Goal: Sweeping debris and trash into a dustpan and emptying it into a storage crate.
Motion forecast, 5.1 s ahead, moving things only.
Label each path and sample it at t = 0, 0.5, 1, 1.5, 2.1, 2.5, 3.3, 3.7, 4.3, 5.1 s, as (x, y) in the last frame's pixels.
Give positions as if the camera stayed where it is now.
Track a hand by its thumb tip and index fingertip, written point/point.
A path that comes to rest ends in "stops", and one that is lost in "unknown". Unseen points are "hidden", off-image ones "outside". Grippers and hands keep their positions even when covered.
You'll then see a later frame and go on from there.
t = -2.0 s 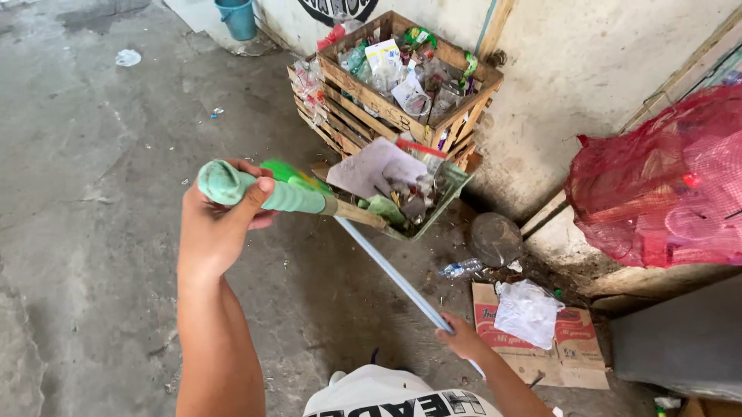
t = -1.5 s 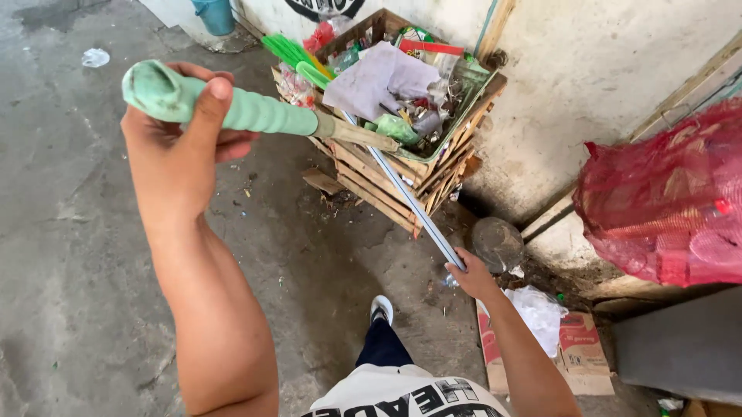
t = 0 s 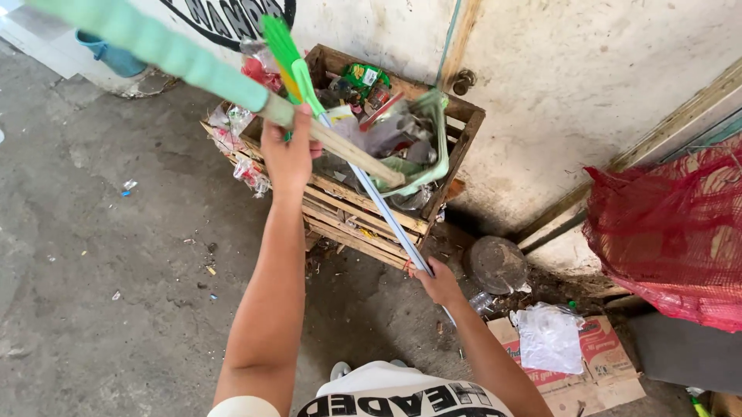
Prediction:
green long-handled dustpan: (412, 156) (411, 126) (412, 81) (397, 43) (393, 52) (409, 96) (553, 395) outside outside hidden
green and yellow broom with blue handle: (369, 188) (381, 162) (385, 156) (376, 158) (363, 169) (377, 207) outside outside outside outside
crumpled pale lilac paper sheet: (377, 133) (393, 120) (393, 90) (376, 129) (376, 129) (376, 129) (376, 129) (376, 129) hidden hidden
crumpled light green plastic: (394, 168) (401, 157) (412, 124) (393, 88) (372, 108) (372, 108) hidden hidden hidden hidden
left hand: (308, 109)/(301, 113) (283, 107)/(294, 117) (231, 104)/(264, 113) (231, 143)/(267, 138) (167, 183)/(208, 167) (160, 230)/(201, 209) outside outside outside unknown
right hand: (415, 271)/(420, 272) (401, 223)/(405, 217) (424, 231)/(434, 234) (437, 237)/(446, 233) (423, 262)/(432, 261) (436, 316)/(446, 317) outside outside outside outside

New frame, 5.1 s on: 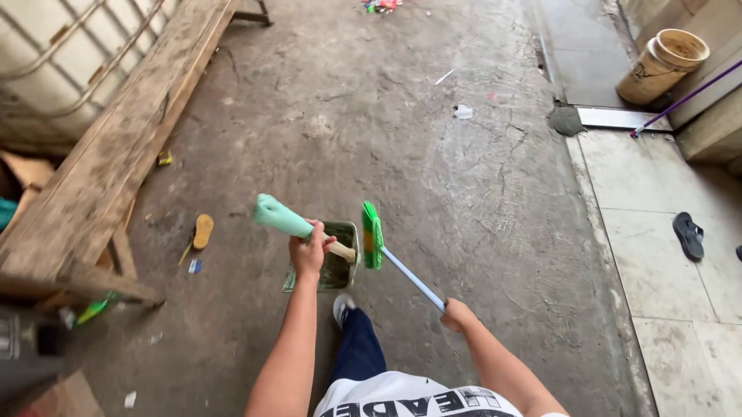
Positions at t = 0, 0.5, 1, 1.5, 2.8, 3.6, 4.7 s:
green long-handled dustpan: (329, 255) (350, 162) (380, 82) (418, 42) (450, 15) (429, 11) outside
green and yellow broom with blue handle: (412, 276) (394, 177) (421, 122) (447, 93) (472, 35) (450, 36) outside
small white scrap: (463, 112) (463, 112) (463, 112) (463, 112) (456, 10) (432, 6) outside
left hand: (317, 223)/(315, 223) (363, 129)/(360, 133) (398, 65)/(394, 69) (424, 37)/(421, 36) (443, 21)/(442, 14) (419, 16)/(416, 8) outside
right hand: (445, 318)/(444, 313) (412, 219)/(414, 218) (436, 157)/(437, 157) (451, 126)/(452, 127) (477, 53)/(479, 52) (460, 47)/(460, 51) outside/(423, 1)

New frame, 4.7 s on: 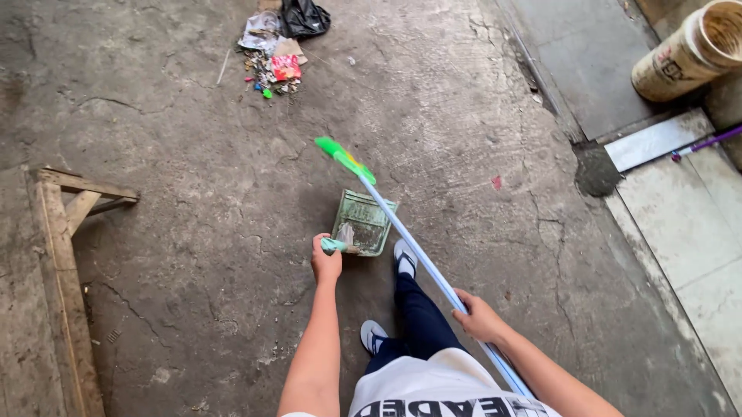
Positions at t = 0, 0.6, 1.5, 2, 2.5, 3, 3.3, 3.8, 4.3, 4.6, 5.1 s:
green long-handled dustpan: (362, 226) (283, 117) (228, 19) (223, 10) (223, 15) (215, 25) (212, 27) (210, 37) (205, 49) (216, 51) (224, 52)
green and yellow broom with blue handle: (408, 237) (341, 109) outside (254, 9) (262, 3) (273, 20) (261, 7) (274, 8) (261, 10) (270, 25) (262, 25)
small white scrap: (345, 235) (276, 159) (251, 99) (253, 100) (256, 101) (244, 106) (241, 105) (240, 116) hidden hidden hidden
red wrapper: (285, 67) (285, 67) (285, 67) (285, 67) (285, 67) (254, 39) outside outside (200, 26) (214, 48) (217, 66)
brown cardboard piece: (290, 50) (290, 50) (290, 50) (290, 50) (290, 50) (290, 50) (290, 50) (290, 50) (224, 5) (225, 23) (219, 37)
left hand: (336, 249)/(326, 233) (275, 144)/(260, 133) (221, 44)/(210, 34) (222, 33)/(211, 25) (215, 42)/(202, 36) (205, 48)/(191, 46) (204, 47)/(190, 45) (195, 56)/(180, 55) (206, 56)/(192, 51) (209, 58)/(192, 58) (215, 62)/(196, 63)
right hand: (451, 312)/(446, 289) (375, 145)/(371, 134) (279, 11)/(277, 1) (287, 10)/(280, 12) (297, 7)/(293, 8) (308, 30)/(309, 34) (295, 25)/(294, 21) (314, 29)/(310, 21) (307, 25)/(302, 18) (309, 31)/(304, 32) (306, 25)/(294, 25)

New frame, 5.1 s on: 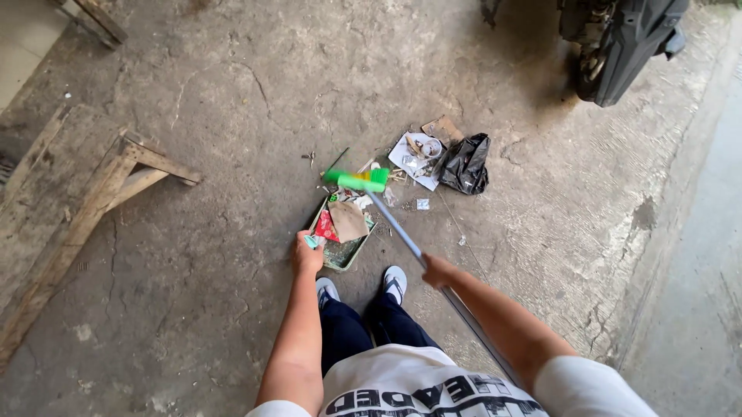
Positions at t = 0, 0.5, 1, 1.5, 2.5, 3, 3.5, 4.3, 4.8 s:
green long-handled dustpan: (339, 237) (340, 240) (332, 243) (309, 258) (325, 396) outside outside outside outside
green and yellow broom with blue handle: (398, 228) (395, 230) (391, 246) (399, 245) (406, 307) (343, 340) outside outside outside
brown cardboard piece: (348, 220) (346, 227) (338, 246) (324, 248) (321, 278) (253, 394) outside outside outside
left hand: (321, 241)/(307, 227) (320, 250)/(306, 237) (314, 265)/(291, 255) (287, 280)/(277, 270) outside outside outside outside unknown
right hand: (428, 276)/(423, 254) (433, 277)/(424, 253) (431, 304)/(426, 275) (425, 324)/(428, 299) (447, 335)/(447, 332) (402, 366)/(409, 362) outside outside outside

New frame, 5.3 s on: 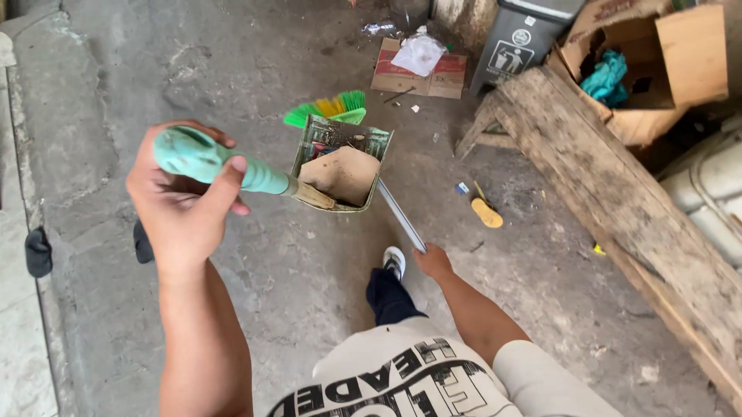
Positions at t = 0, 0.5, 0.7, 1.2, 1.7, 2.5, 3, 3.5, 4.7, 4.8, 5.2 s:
green long-handled dustpan: (339, 166) outside outside outside outside outside outside outside outside outside outside
green and yellow broom with blue handle: (390, 199) (375, 57) (361, 17) outside outside outside outside outside outside outside outside
brown cardboard piece: (341, 175) (313, 20) outside outside outside outside outside outside outside stops
left hand: (240, 158)/(214, 136) outside outside outside outside outside outside outside outside outside outside
right hand: (413, 248)/(419, 250) (403, 114)/(409, 122) (380, 73)/(389, 81) outside/(358, 6) outside outside outside outside outside outside outside

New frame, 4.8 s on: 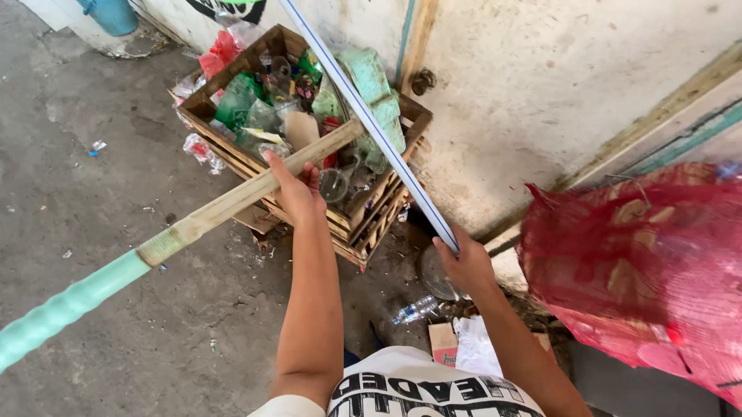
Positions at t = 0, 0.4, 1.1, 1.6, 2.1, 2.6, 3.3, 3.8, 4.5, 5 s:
green long-handled dustpan: (364, 107) (425, 154) outside outside outside outside hidden hidden hidden hidden
green and yellow broom with blue handle: (362, 114) (422, 176) outside outside outside outside hidden hidden outside hidden
left hand: (264, 156)/(282, 155) (293, 219)/(316, 212) outside outside outside unknown
right hand: (435, 240)/(448, 233) (484, 325)/(493, 322) outside outside outside outside unknown

